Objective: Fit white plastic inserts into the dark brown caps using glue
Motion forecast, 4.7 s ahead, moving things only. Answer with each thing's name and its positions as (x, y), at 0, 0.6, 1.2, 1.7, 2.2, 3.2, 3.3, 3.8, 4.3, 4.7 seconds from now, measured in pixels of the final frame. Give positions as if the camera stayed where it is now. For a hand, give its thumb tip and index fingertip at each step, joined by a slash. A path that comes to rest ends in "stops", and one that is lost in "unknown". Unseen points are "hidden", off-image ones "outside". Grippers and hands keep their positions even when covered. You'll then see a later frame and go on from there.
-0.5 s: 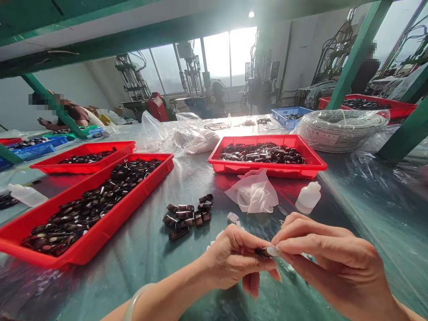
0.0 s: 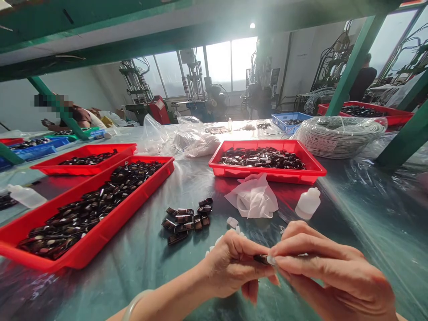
dark brown cap: (262, 259) (262, 255) (262, 241) (262, 239) (251, 166) hidden hidden hidden hidden hidden
white plastic insert: (271, 260) (267, 248) (265, 227) (264, 226) (251, 161) hidden hidden hidden hidden hidden
small white glue bottle: (308, 204) (308, 204) (308, 204) (308, 204) (308, 204) (308, 204) (308, 204) (308, 204) (309, 199) (297, 209)
dark brown cap: (205, 210) (205, 210) (205, 210) (205, 210) (206, 211) (210, 213) (211, 213) (255, 213) (250, 225) (265, 241)
left hand: (283, 269)/(290, 278) (281, 266)/(283, 283) (277, 262)/(283, 277) (279, 256)/(279, 277) (269, 170)/(258, 186) (204, 214)/(212, 215) (208, 212)/(213, 214) (256, 216)/(254, 216) (258, 230)/(256, 229) (270, 252)/(273, 249)
right hand: (286, 269)/(273, 272) (281, 258)/(267, 259) (271, 242)/(264, 219) (267, 240)/(253, 249) (266, 235)/(254, 241) (267, 239)/(256, 236) (267, 240)/(256, 236) (310, 204)/(335, 176) (297, 205)/(303, 203) (300, 209)/(288, 192)

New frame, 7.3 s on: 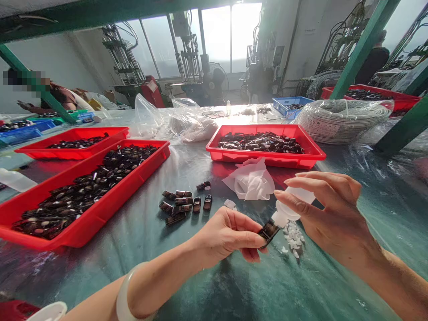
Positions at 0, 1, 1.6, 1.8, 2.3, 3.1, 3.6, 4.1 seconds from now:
left hand: (270, 242)/(272, 245) (270, 243)/(274, 246) (264, 226)/(271, 227) (265, 230)/(267, 223) (273, 241)/(258, 225) (278, 247)/(262, 237) stops
right hand: (292, 199)/(276, 197) (298, 198)/(279, 198) (302, 195)/(281, 194) (303, 195)/(282, 195) (303, 196)/(280, 193) (300, 200)/(277, 197) stops

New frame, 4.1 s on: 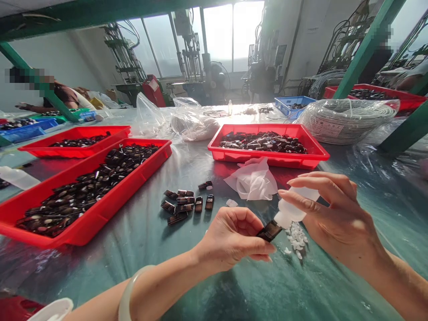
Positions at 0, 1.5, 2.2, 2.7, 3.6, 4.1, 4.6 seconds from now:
small white glue bottle: (295, 206) (293, 207) (298, 205) (305, 181) (304, 186) stops
dark brown cap: (270, 232) (270, 233) (270, 232) (261, 219) (235, 191) (244, 202) (252, 214)
left hand: (280, 248)/(265, 238) (279, 249)/(265, 240) (281, 250)/(266, 240) (277, 236)/(259, 225) (244, 195)/(244, 194) (255, 208)/(253, 203) (264, 219)/(262, 213)
right hand: (302, 199)/(282, 198) (304, 201)/(282, 197) (306, 197)/(283, 198) (291, 188)/(297, 184) (252, 236)/(236, 229) (246, 233)/(243, 237) (272, 218)/(263, 213)

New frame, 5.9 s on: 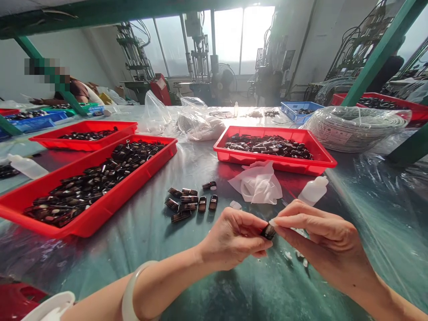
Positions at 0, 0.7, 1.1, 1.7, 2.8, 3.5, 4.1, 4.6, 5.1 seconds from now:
dark brown cap: (268, 232) (265, 233) (265, 223) (265, 228) (265, 229) (262, 231) (257, 161) hidden hidden
left hand: (279, 244)/(282, 237) (274, 248)/(282, 244) (276, 237)/(281, 228) (275, 242)/(277, 237) (275, 243)/(281, 238) (271, 243)/(277, 245) (268, 164)/(264, 162) (232, 176)/(239, 179) (215, 202)/(221, 209)
right hand: (280, 231)/(272, 232) (276, 235)/(263, 233) (281, 221)/(270, 219) (286, 220)/(289, 231) (273, 230)/(269, 220) (267, 228)/(261, 225) (270, 223)/(259, 210) (269, 223)/(260, 213) (270, 223)/(261, 214)

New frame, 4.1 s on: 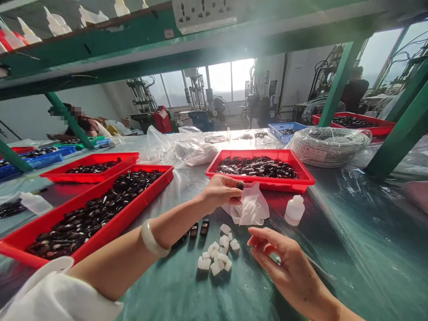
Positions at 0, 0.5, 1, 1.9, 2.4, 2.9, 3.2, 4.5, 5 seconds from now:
small white glue bottle: (294, 210) (294, 210) (294, 210) (294, 210) (290, 207) (284, 224) (285, 227) hidden hidden
dark brown cap: (205, 227) (205, 227) (212, 233) (236, 219) (248, 239) (262, 257) (264, 260) (263, 265) (265, 269)
left hand: (249, 190)/(247, 187) (221, 201)/(228, 204) (207, 228)/(213, 234) (244, 226)/(244, 228) (258, 251)/(259, 249) (269, 273)/(272, 268) (269, 277)/(273, 272) (267, 284)/(273, 282) (268, 288)/(273, 287)
right hand: (254, 246)/(245, 233) (253, 246)/(246, 236) (255, 247)/(248, 237) (289, 209)/(316, 186) (284, 211)/(283, 199) (291, 220)/(269, 213) (284, 225)/(268, 218) unknown

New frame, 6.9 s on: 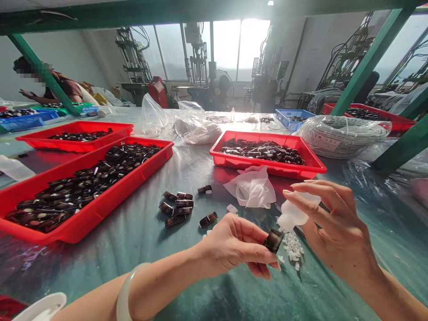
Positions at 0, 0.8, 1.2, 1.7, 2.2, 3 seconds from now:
small white glue bottle: (297, 210) (300, 214) (301, 213) (296, 212) (303, 191) (299, 198)
dark brown cap: (274, 241) (277, 246) (276, 246) (275, 246) (256, 227) (240, 207)
left hand: (279, 257)/(284, 256) (283, 261)/(287, 265) (281, 262)/(286, 265) (280, 265)/(284, 258) (272, 245)/(260, 232) (255, 217)/(247, 211)
right hand: (307, 207)/(285, 196) (309, 210)/(283, 207) (307, 210)/(286, 208) (305, 209)/(287, 197) (291, 196)/(294, 188) (286, 206)/(288, 192)

